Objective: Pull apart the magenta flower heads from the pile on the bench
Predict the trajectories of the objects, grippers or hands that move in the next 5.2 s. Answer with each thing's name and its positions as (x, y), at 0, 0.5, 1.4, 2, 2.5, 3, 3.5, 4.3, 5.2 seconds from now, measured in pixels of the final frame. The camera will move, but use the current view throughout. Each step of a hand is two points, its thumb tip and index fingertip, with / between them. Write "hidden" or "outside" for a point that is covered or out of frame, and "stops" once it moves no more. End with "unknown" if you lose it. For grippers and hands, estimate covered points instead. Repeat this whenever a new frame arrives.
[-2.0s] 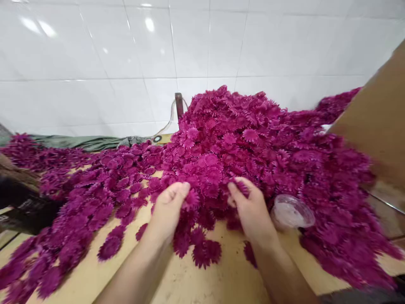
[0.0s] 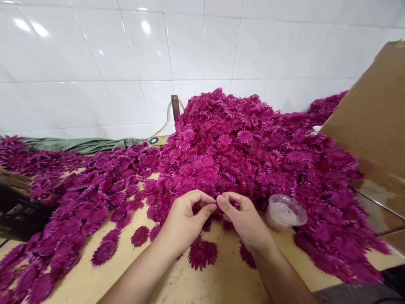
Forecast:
magenta flower head stack: (216, 203) (227, 213) (206, 195) (210, 190) (219, 187) (219, 181) (213, 191) (211, 198) (203, 197)
left hand: (216, 206)/(217, 209) (205, 192)/(202, 199) (214, 199)/(212, 203) (211, 192)/(198, 213) (219, 206)/(202, 221) (208, 233)/(206, 210) (209, 196)/(213, 193) (211, 196)/(213, 203) (207, 187)/(203, 183)
right hand: (217, 197)/(227, 214) (209, 212)/(220, 222) (212, 198)/(210, 202) (212, 195)/(214, 199) (218, 187)/(222, 190) (221, 186)/(222, 184) (213, 196)/(212, 199) (211, 194)/(223, 211) (200, 203)/(203, 209)

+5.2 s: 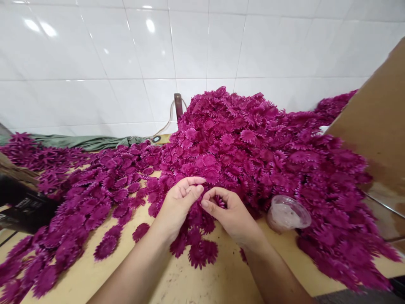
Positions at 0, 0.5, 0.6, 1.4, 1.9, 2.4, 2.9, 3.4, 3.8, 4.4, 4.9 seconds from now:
magenta flower head stack: hidden hidden hidden (216, 188) (221, 197) (226, 208) (224, 195) (232, 210) (232, 202) (221, 211) (223, 203)
left hand: (208, 186)/(204, 182) (203, 192)/(204, 193) (203, 191)/(204, 191) (210, 184)/(209, 185) (200, 185)/(200, 173) (201, 174)/(200, 179) (225, 196)/(228, 190) (187, 163)/(187, 169) (209, 189)/(214, 183) (194, 171)/(193, 176) (226, 206)/(230, 200)
right hand: (200, 202)/(204, 208) (221, 190)/(223, 181) (224, 190)/(221, 181) (216, 199)/(215, 203) (222, 191)/(227, 203) (219, 206)/(224, 214) (228, 191)/(238, 209) (227, 207)/(233, 219) (229, 197)/(236, 209) (220, 209)/(228, 220) (224, 197)/(230, 212)

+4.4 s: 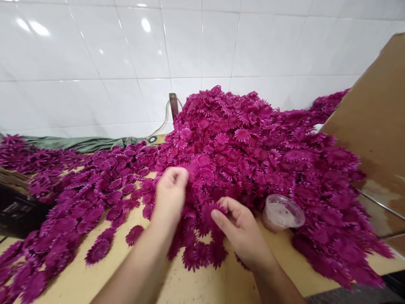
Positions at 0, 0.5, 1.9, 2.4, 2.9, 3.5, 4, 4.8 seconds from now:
magenta flower head stack: (214, 212) (216, 204) (209, 199) (222, 201) (204, 186) (205, 192) (209, 198) hidden
left hand: (186, 172)/(186, 177) (218, 207)/(223, 201) (209, 209)/(211, 186) (215, 196)/(216, 201) (201, 193)/(196, 180) (209, 194)/(204, 181) (202, 191)/(204, 196) (199, 206)/(192, 193)
right hand: (213, 210)/(221, 222) (217, 198)/(223, 213) (214, 200)/(211, 202) (222, 193)/(232, 211) (213, 194)/(215, 184) (205, 190)/(210, 203) (211, 191)/(220, 205) (205, 230)/(220, 187)

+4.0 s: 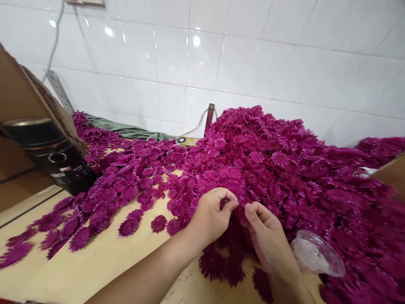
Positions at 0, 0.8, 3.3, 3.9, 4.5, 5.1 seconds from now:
magenta flower head stack: (129, 226) (129, 226) (129, 226) (138, 227) (182, 218) (209, 226)
left hand: (235, 202)/(237, 208) (222, 215)/(214, 201) (192, 214)/(201, 213) (131, 227)/(139, 208) (176, 222)/(181, 232) (207, 229)/(198, 252)
right hand: (246, 205)/(249, 220) (223, 241)/(244, 202) (209, 140)/(211, 143) (176, 211)/(172, 216) (180, 218)/(179, 209) (208, 215)/(213, 233)

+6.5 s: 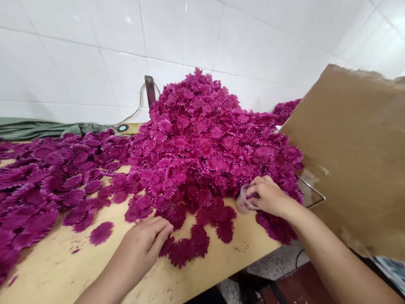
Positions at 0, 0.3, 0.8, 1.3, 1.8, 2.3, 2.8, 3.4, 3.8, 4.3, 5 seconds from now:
magenta flower head stack: (251, 196) (256, 192) (172, 205) (150, 209) (158, 208) (157, 204) (158, 204) (156, 200) (148, 199) (144, 197) (150, 199)
left hand: (170, 226)/(168, 242) (173, 226)/(172, 239) (174, 204)/(180, 211) (153, 211)/(161, 198) (135, 190)/(145, 188) (146, 200)/(158, 195) (156, 202)/(161, 199) (157, 201)/(165, 196) (158, 195)/(159, 195) (150, 186)/(150, 202) (157, 187)/(154, 202)
right hand: (251, 199)/(249, 205) (254, 189)/(253, 192) (176, 201)/(176, 211) (155, 201)/(154, 210) (154, 208)/(156, 209) (160, 203)/(163, 200) (162, 192)/(166, 201) (163, 189)/(168, 184) (156, 197)/(152, 192) (145, 202)/(150, 183) (188, 156)/(185, 164)

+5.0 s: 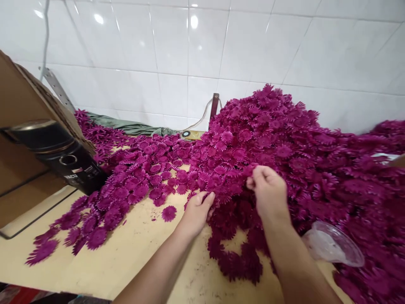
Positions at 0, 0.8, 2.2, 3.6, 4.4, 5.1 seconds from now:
magenta flower head stack: (215, 200) (218, 205) (216, 208) (212, 212) (215, 204) (214, 205)
left hand: (221, 191)/(214, 203) (218, 203)/(222, 200) (224, 206)/(217, 212) (222, 209)/(214, 216) (221, 207)/(212, 214) (220, 204)/(214, 207)
right hand: (252, 169)/(246, 176) (243, 172)/(234, 174) (270, 167)/(267, 163) (258, 168)/(257, 172) (221, 193)/(219, 197) (229, 193)/(225, 180)

